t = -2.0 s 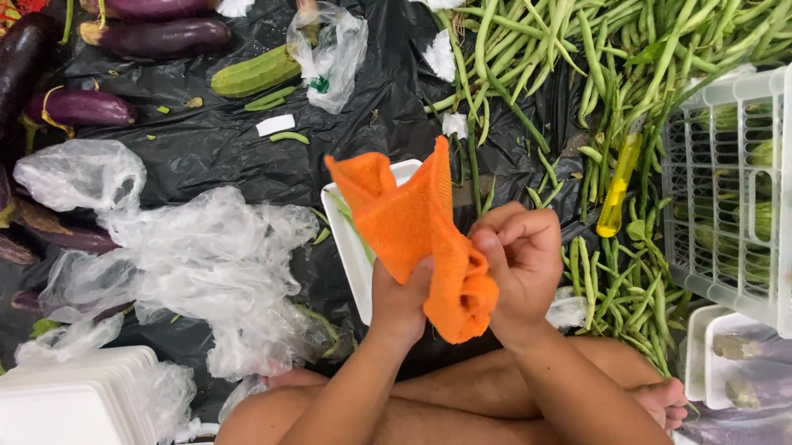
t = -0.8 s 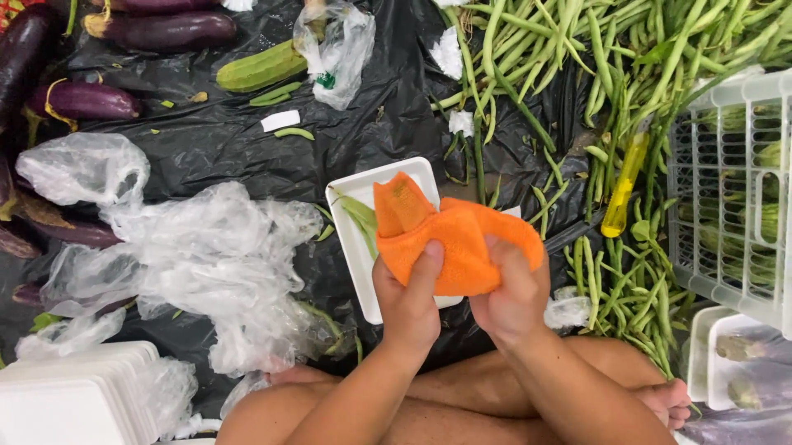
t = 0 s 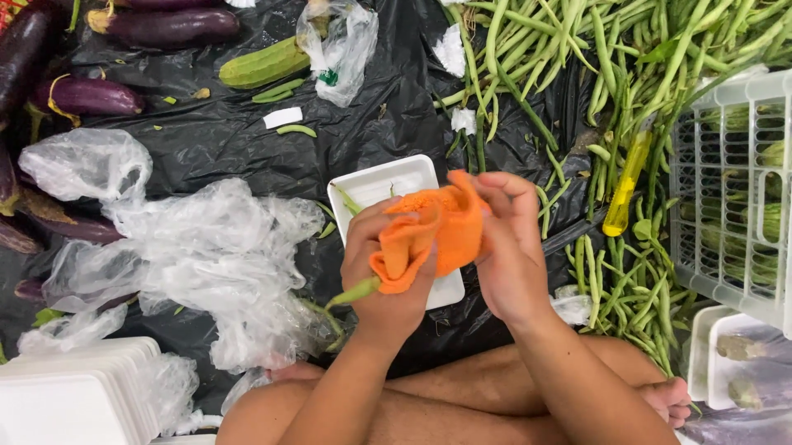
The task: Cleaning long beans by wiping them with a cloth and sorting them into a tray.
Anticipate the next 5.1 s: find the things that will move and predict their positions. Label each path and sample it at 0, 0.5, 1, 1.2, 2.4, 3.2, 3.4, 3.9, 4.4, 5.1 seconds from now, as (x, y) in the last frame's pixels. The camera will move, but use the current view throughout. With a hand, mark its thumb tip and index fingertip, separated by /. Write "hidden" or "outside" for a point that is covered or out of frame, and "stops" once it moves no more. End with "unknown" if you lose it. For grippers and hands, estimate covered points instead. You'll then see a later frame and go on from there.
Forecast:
orange cloth: (433, 235) (463, 244) (455, 261) (456, 273) (411, 217) (431, 237) (451, 266) (462, 252) (462, 246) (503, 210)
long pale green bean: (353, 293) (320, 271) (330, 232) (350, 225) (290, 257) (329, 226) (386, 225) (320, 196) (411, 205) (445, 254)
left hand: (435, 236)/(418, 241) (431, 275)/(385, 269) (416, 231)/(382, 267) (428, 233)/(391, 268) (378, 219)/(341, 278) (430, 244)/(376, 268) (463, 281)/(404, 267) (325, 228)/(364, 247) (410, 227)/(411, 225) (440, 238)/(449, 201)
right hand: (482, 204)/(485, 180) (489, 213)/(493, 242) (458, 258)/(491, 287) (459, 279)/(490, 304) (456, 224)/(466, 244) (420, 287)/(448, 227) (434, 318)/(424, 197) (454, 272)/(452, 237) (454, 257)/(471, 234) (526, 192)/(540, 212)

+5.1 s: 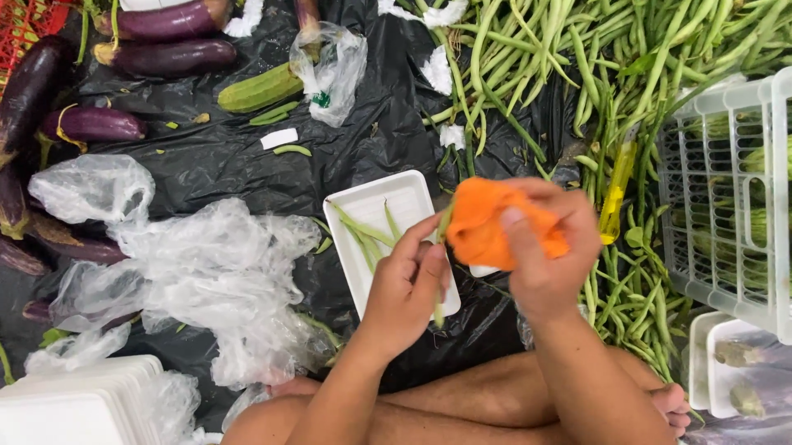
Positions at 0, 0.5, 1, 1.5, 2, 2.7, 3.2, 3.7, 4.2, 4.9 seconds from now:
orange cloth: (495, 222) (469, 245) (418, 288) (468, 231) (417, 326) (416, 304) (438, 272) (471, 259) (437, 290) (436, 297)
long pale green bean: (441, 266) (426, 278) (377, 231) (408, 216) (356, 249) (367, 244) (409, 229) (402, 275) (397, 256) (389, 263)
left hand: (435, 250)/(444, 215) (407, 240)/(423, 209) (362, 236)/(389, 214) (395, 228)/(427, 202) (328, 219)/(351, 195) (345, 219)/(371, 198) (397, 235)/(416, 223) (378, 224)/(398, 221) (378, 222)/(396, 217) (371, 223)/(377, 193)
right hand: (517, 205)/(531, 224) (489, 231)/(505, 230) (421, 280)/(439, 273) (500, 231)/(513, 224) (430, 318)/(426, 303) (417, 298)/(424, 294) (453, 259)/(461, 269) (505, 238)/(499, 242) (449, 264)/(452, 277) (441, 275)/(440, 281)

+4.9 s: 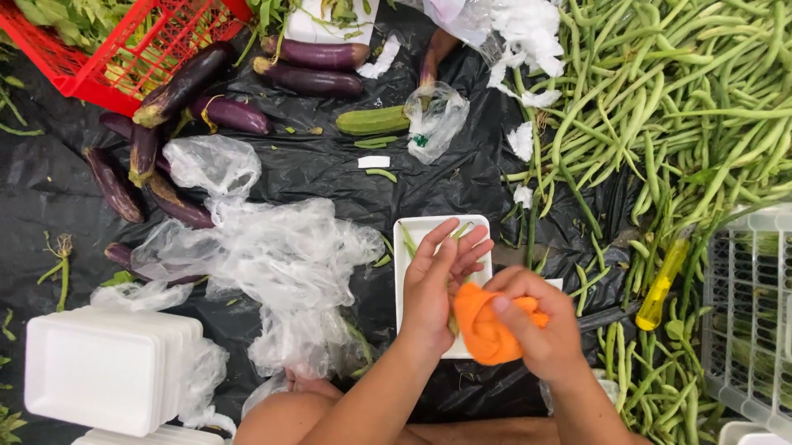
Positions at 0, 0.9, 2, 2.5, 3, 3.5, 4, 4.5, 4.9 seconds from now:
orange cloth: (491, 324) (481, 346) (492, 352) (503, 312) (512, 309) (528, 294) (493, 318) (543, 288) (473, 327)
long pale green bean: (454, 284) (439, 280) (434, 282) (470, 336) (479, 336) (508, 349) (465, 346) (495, 348) (446, 353)
left hand: (449, 244)/(457, 223) (429, 246)/(443, 225) (412, 233)/(438, 251) (472, 257)/(503, 258) (485, 260)/(525, 266) (488, 277)/(516, 253) (468, 259)/(507, 254) (487, 274)/(539, 277) (430, 248)/(478, 238)
right hand: (500, 306)/(498, 311) (481, 325)/(486, 331) (502, 328)/(494, 328) (524, 293)/(520, 299) (531, 295)/(531, 301) (560, 284)/(557, 287) (506, 301)/(505, 309) (566, 285)/(571, 294) (487, 326)/(492, 325)

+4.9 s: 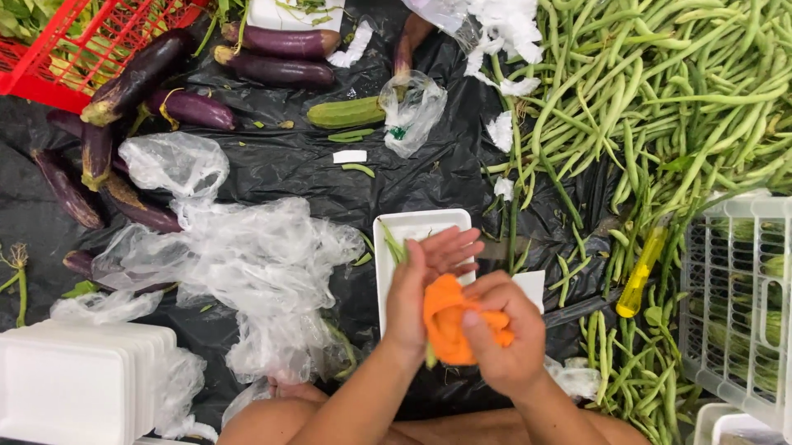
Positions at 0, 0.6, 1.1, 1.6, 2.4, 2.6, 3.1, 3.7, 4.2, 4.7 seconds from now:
orange cloth: (455, 320) (506, 281) (444, 357) (481, 299) (495, 289) (486, 303) (435, 376) (449, 373) (451, 355) (452, 309)
long pale green bean: (429, 349) (453, 318) (395, 284) (459, 342) (466, 324) (469, 351) (390, 287) (418, 287) (444, 286) (435, 291)
left hand: (408, 242)/(457, 230) (437, 249)/(467, 254) (353, 225)/(389, 239) (442, 256)/(482, 254) (442, 258)/(467, 253) (453, 266)/(481, 256) (345, 229)/(373, 217) (464, 283)/(471, 274) (437, 259)/(459, 263) (431, 253)/(453, 249)
right hand: (469, 318)/(475, 317) (532, 272)/(537, 276) (441, 337)/(444, 340) (509, 286)/(502, 281) (527, 282)/(523, 278) (510, 295)/(504, 285) (432, 358)/(429, 355) (450, 357)/(429, 349) (447, 338)/(435, 335) (466, 305)/(460, 296)

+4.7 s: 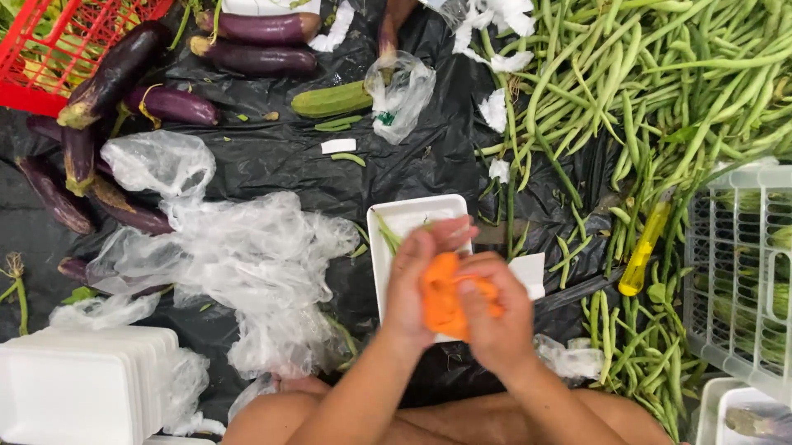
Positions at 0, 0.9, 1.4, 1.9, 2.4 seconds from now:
orange cloth: (449, 295) (557, 293) (546, 257) (561, 276) (519, 309)
short green bean: (579, 224) (579, 224) (555, 226) (529, 227) (500, 230)
left hand: (426, 239)/(448, 233) (427, 257)/(412, 239) (446, 256)/(429, 229) (446, 254)/(430, 229) (486, 282)/(492, 267)
right hand: (464, 290)/(457, 281) (563, 273)/(552, 274) (555, 242)/(557, 204) (557, 249)/(564, 241) (519, 295)/(485, 265)

